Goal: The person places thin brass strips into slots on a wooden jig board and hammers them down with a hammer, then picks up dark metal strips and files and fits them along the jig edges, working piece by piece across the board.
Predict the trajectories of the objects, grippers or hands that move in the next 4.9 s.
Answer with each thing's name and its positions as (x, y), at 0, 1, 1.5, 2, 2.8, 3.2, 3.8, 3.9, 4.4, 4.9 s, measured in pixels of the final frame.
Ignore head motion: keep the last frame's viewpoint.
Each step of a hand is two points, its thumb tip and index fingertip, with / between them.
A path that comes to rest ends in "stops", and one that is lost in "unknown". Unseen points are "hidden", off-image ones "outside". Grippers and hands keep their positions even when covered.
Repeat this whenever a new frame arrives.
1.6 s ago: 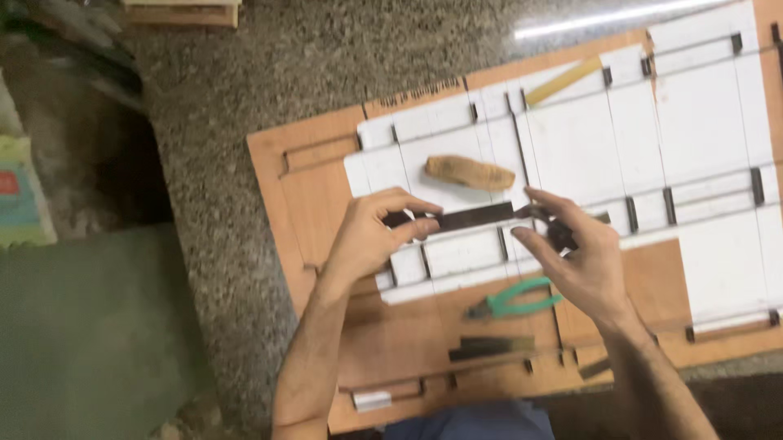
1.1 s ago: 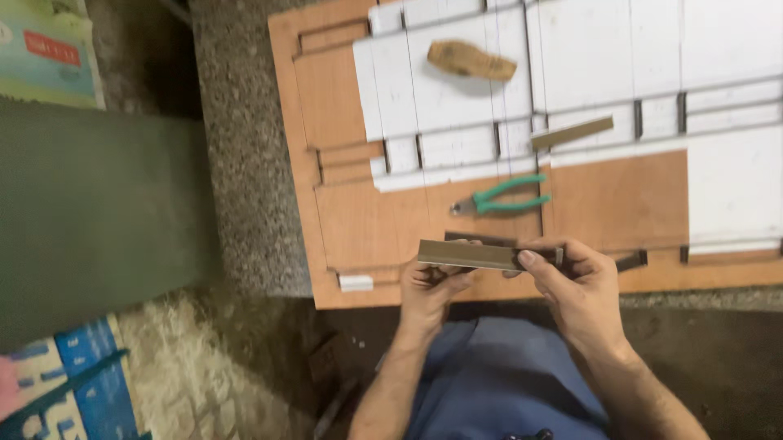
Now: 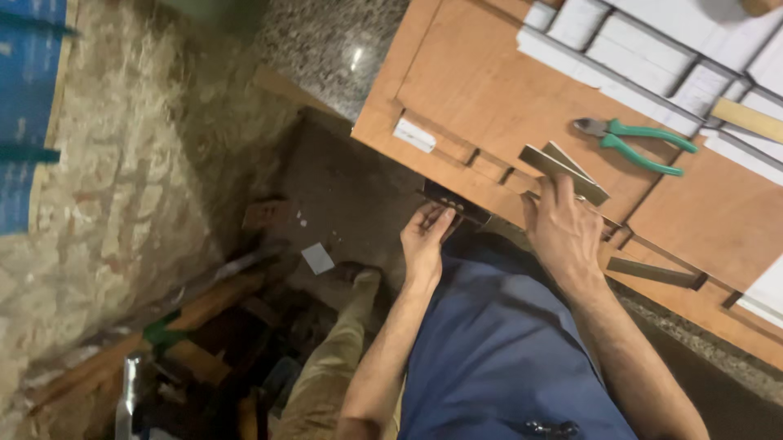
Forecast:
thin brass-toned metal strip: (453, 204) (442, 225) (438, 228) (441, 231) (453, 229) (461, 224) (446, 116) (445, 112) (457, 104) (457, 112)
slim metal needle file: (533, 197) (463, 214) (456, 218) (463, 221) (501, 237) (524, 248) (508, 185) (499, 175) (490, 165) (489, 168)
left hand: (450, 208)/(446, 196) (448, 232)/(442, 224) (447, 238)/(441, 232) (448, 240)/(441, 233) (446, 239)/(450, 223) (459, 240)/(460, 218) (439, 128)/(449, 100) (443, 122)/(449, 88) (450, 119)/(462, 91) (446, 127)/(462, 98)
right hand: (525, 199)/(542, 178) (479, 229)/(470, 212) (478, 238)/(466, 216) (481, 241)/(470, 219) (497, 251)/(497, 234) (500, 256)/(495, 243) (497, 184)/(508, 154) (492, 173)/(508, 142) (488, 166)/(495, 141) (482, 140)/(489, 141)

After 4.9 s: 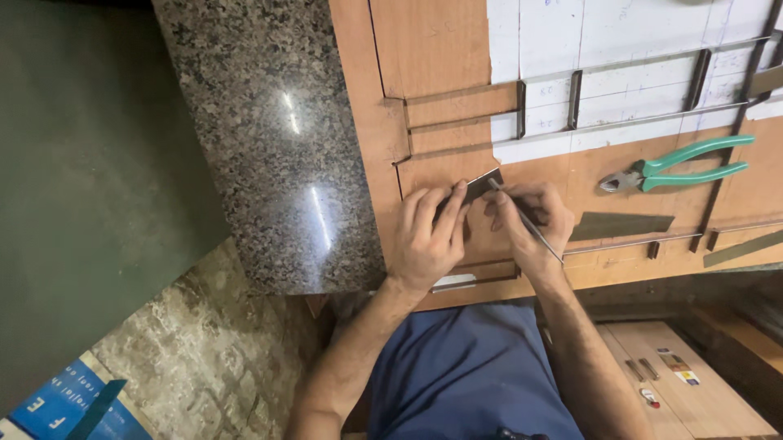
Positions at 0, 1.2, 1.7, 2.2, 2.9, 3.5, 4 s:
thin brass-toned metal strip: (465, 194) (469, 194) (467, 193) (466, 193) (466, 191) (466, 191) (483, 213)
slim metal needle file: (527, 221) (529, 224) (517, 229) (515, 233) (511, 235) (572, 211) (599, 247)
left hand: (462, 210)/(463, 183) (464, 210)/(468, 182) (459, 213)/(465, 185) (458, 210)/(462, 185) (457, 210)/(460, 184) (459, 202)/(456, 176) (469, 223)/(464, 199)
right hand: (502, 196)/(509, 193) (501, 195)/(512, 194) (492, 196)/(507, 207) (492, 196)/(506, 209) (486, 199)/(501, 210) (545, 179)/(554, 183) (574, 212)/(585, 216)

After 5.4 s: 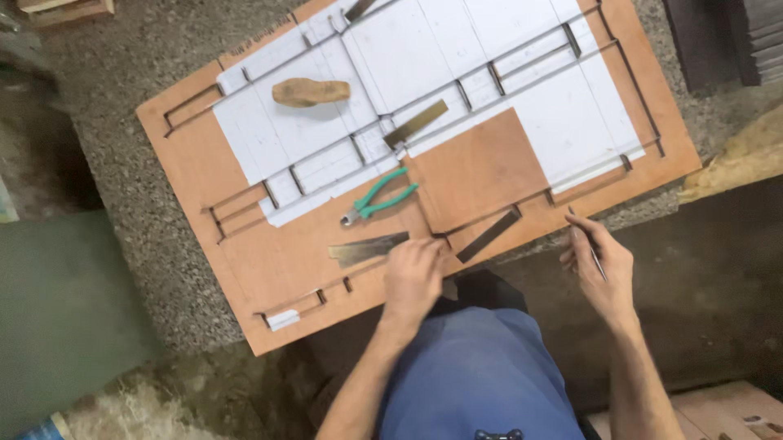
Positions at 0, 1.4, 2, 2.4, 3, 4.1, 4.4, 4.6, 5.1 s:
thin dark metal strip: (488, 236) (497, 250) (492, 244) stops
slim metal needle file: (591, 248) (537, 271) (531, 263) (532, 260) (504, 269) (502, 277) (502, 277) (511, 281) (512, 269)
left hand: (435, 262)/(434, 242) (413, 266)/(407, 257) (468, 273)/(468, 252) (461, 274)/(466, 252) (471, 276)/(479, 255) (479, 278)/(488, 257) (477, 276)/(486, 257) (475, 276)/(486, 256) (480, 275)/(496, 251)
right hand: (571, 230)/(567, 213) (525, 259)/(535, 246) (524, 249)/(525, 237) (523, 249)/(524, 235) (501, 274)/(502, 252) (503, 288)/(501, 257) (503, 291)/(499, 260) (511, 287)/(509, 259) (513, 274)/(511, 248)

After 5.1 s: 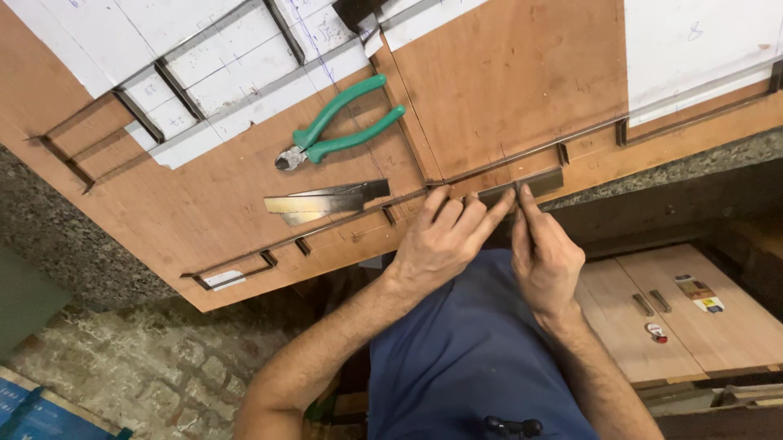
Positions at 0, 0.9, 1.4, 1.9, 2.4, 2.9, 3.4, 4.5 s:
thin dark metal strip: (508, 192) (505, 190) (507, 195) (483, 243) (503, 244) (453, 205) (451, 182) (464, 209)
slim metal needle file: (522, 210) (518, 217) (589, 227) (553, 223) (596, 198) (578, 80) (557, 133) (480, 206)
left hand: (479, 215)/(507, 188) (472, 208)/(506, 187) (470, 207)/(492, 184) (487, 247)/(493, 233) (513, 254)/(496, 229) (456, 211)/(444, 196) (449, 187)/(442, 175) (474, 206)/(464, 202)
right hand: (521, 213)/(526, 184) (518, 219)/(523, 186) (589, 236)/(595, 212) (523, 235)/(516, 226) (570, 211)/(562, 199) (562, 92)/(580, 72) (568, 150)/(541, 124) (531, 201)/(473, 200)

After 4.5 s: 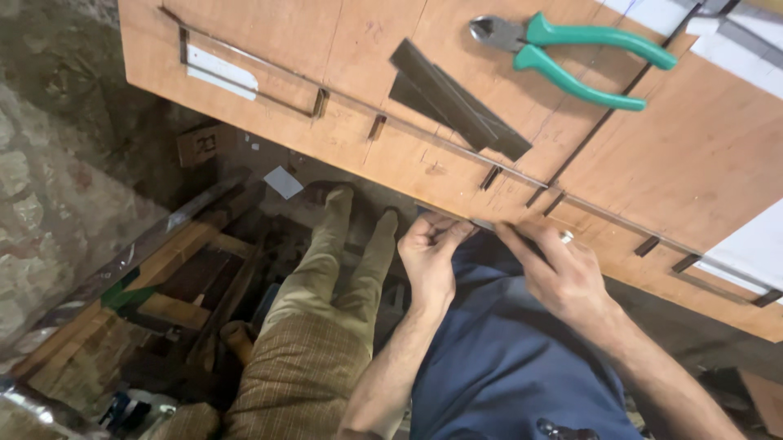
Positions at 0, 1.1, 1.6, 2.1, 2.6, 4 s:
thin dark metal strip: (455, 218) (523, 254) (617, 232) (624, 199) (627, 181) (629, 195)
slim metal needle file: (493, 229) (588, 246) (651, 232) (687, 215) (635, 237) (640, 255)
left hand: (467, 222)/(459, 212) (510, 264)/(510, 242) (618, 259)/(633, 242) (604, 207)/(620, 188) (599, 191)/(622, 172) (598, 209)/(640, 190)
right hand: (532, 256)/(500, 220) (576, 249)/(580, 220) (624, 228)/(623, 222) (682, 222)/(688, 197) (645, 220)/(643, 201) (630, 209)/(643, 233)

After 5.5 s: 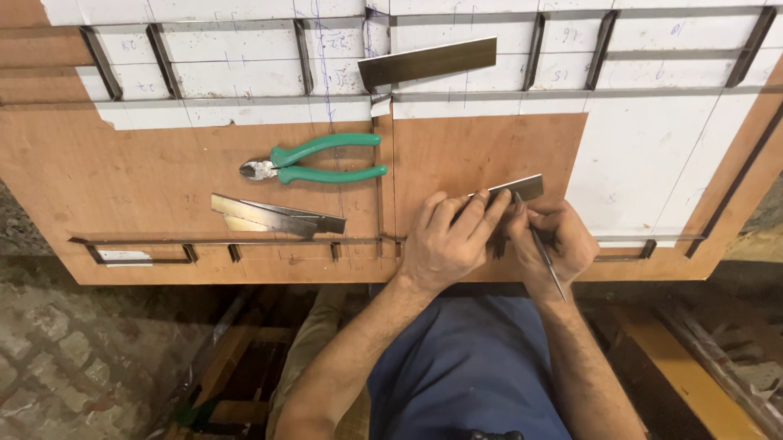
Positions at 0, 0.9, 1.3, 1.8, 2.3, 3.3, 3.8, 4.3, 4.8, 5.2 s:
thin dark metal strip: (495, 197) (496, 197) (496, 196) (495, 197) (451, 225) stops
thin brass strip: (428, 64) (428, 64) (428, 64) (428, 64) (428, 64) (460, 49) (464, 47) (470, 37) stops
slim metal needle file: (541, 246) (546, 232) (551, 237) (631, 248) (580, 220) (506, 242) (529, 165) (504, 103) (509, 76) (507, 63)
left hand: (486, 215)/(503, 190) (481, 214)/(503, 187) (482, 211)/(504, 181) (474, 206)/(489, 182) (401, 178)/(403, 158) (409, 57)/(427, 47) (417, 55)/(434, 58) (425, 59)/(426, 51) (429, 54)/(456, 44) (436, 51)/(460, 38)
right hand: (518, 201)/(534, 225) (529, 192)/(538, 207) (530, 191)/(542, 213) (623, 203)/(624, 205) (595, 218)/(599, 192) (508, 230)/(510, 219) (518, 166)/(531, 132) (512, 114)/(505, 88) (523, 79)/(518, 62) (538, 63)/(515, 60)

